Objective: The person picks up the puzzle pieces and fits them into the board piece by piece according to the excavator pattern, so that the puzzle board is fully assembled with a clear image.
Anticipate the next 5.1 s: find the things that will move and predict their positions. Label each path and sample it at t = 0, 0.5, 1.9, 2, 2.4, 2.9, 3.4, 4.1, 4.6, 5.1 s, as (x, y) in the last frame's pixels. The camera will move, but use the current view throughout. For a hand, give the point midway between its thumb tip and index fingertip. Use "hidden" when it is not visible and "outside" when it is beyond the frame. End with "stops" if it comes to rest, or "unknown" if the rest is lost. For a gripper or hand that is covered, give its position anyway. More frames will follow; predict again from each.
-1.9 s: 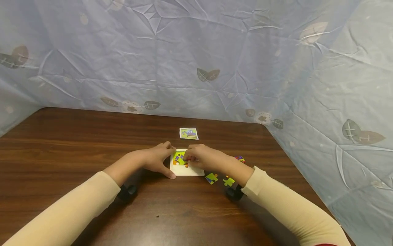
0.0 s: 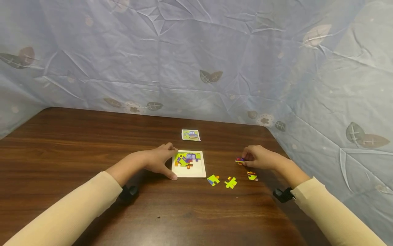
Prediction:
purple and red puzzle piece: (241, 161) (232, 160) (197, 163) stops
right hand: (242, 162) (233, 162) (199, 164) (199, 165) (199, 165) (199, 166) (196, 164) (195, 166) (217, 174) (216, 183)

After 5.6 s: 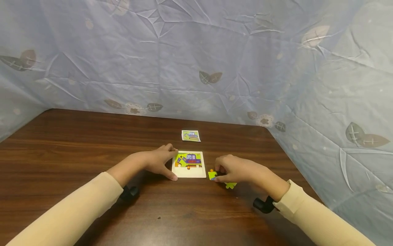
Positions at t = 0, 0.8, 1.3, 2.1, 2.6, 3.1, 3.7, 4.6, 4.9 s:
green and blue puzzle piece: (213, 176) (215, 176) (207, 172) (182, 170) (178, 171) stops
right hand: (216, 177) (217, 177) (209, 173) (186, 171) (183, 172) (182, 170) (181, 172) (184, 167) (201, 165)

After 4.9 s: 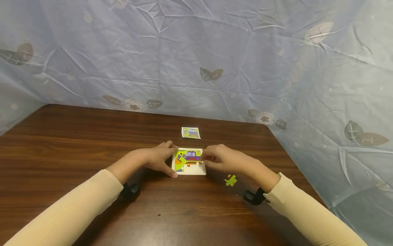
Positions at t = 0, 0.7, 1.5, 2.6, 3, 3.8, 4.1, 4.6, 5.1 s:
green puzzle piece with orange tip: (231, 180) (231, 180) (231, 180) (231, 182) (230, 182) (202, 170) (191, 168) (188, 168) (188, 168)
right hand: (202, 163) (234, 176) (242, 176) (231, 179) (230, 181) (206, 170) (196, 169) (191, 170) (190, 169)

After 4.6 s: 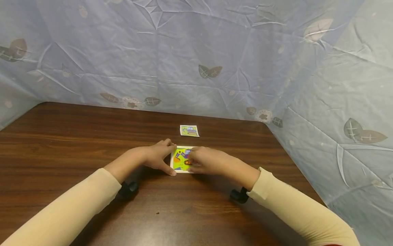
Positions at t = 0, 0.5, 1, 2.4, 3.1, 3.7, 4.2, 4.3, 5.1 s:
green puzzle piece with orange stripe: (249, 174) (249, 174) (249, 174) (249, 174) (248, 173) (238, 171) (210, 165) (204, 164) (196, 166)
right hand: (190, 168) (188, 167) (188, 168) (230, 166) (249, 174) (240, 173) (212, 166) (206, 165) (199, 168)

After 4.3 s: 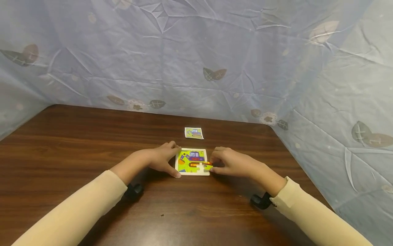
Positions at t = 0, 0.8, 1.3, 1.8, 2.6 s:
green puzzle piece with orange stripe: (208, 166) (201, 168) stops
right hand: (210, 167) (204, 170) (201, 161) (203, 161) (207, 159)

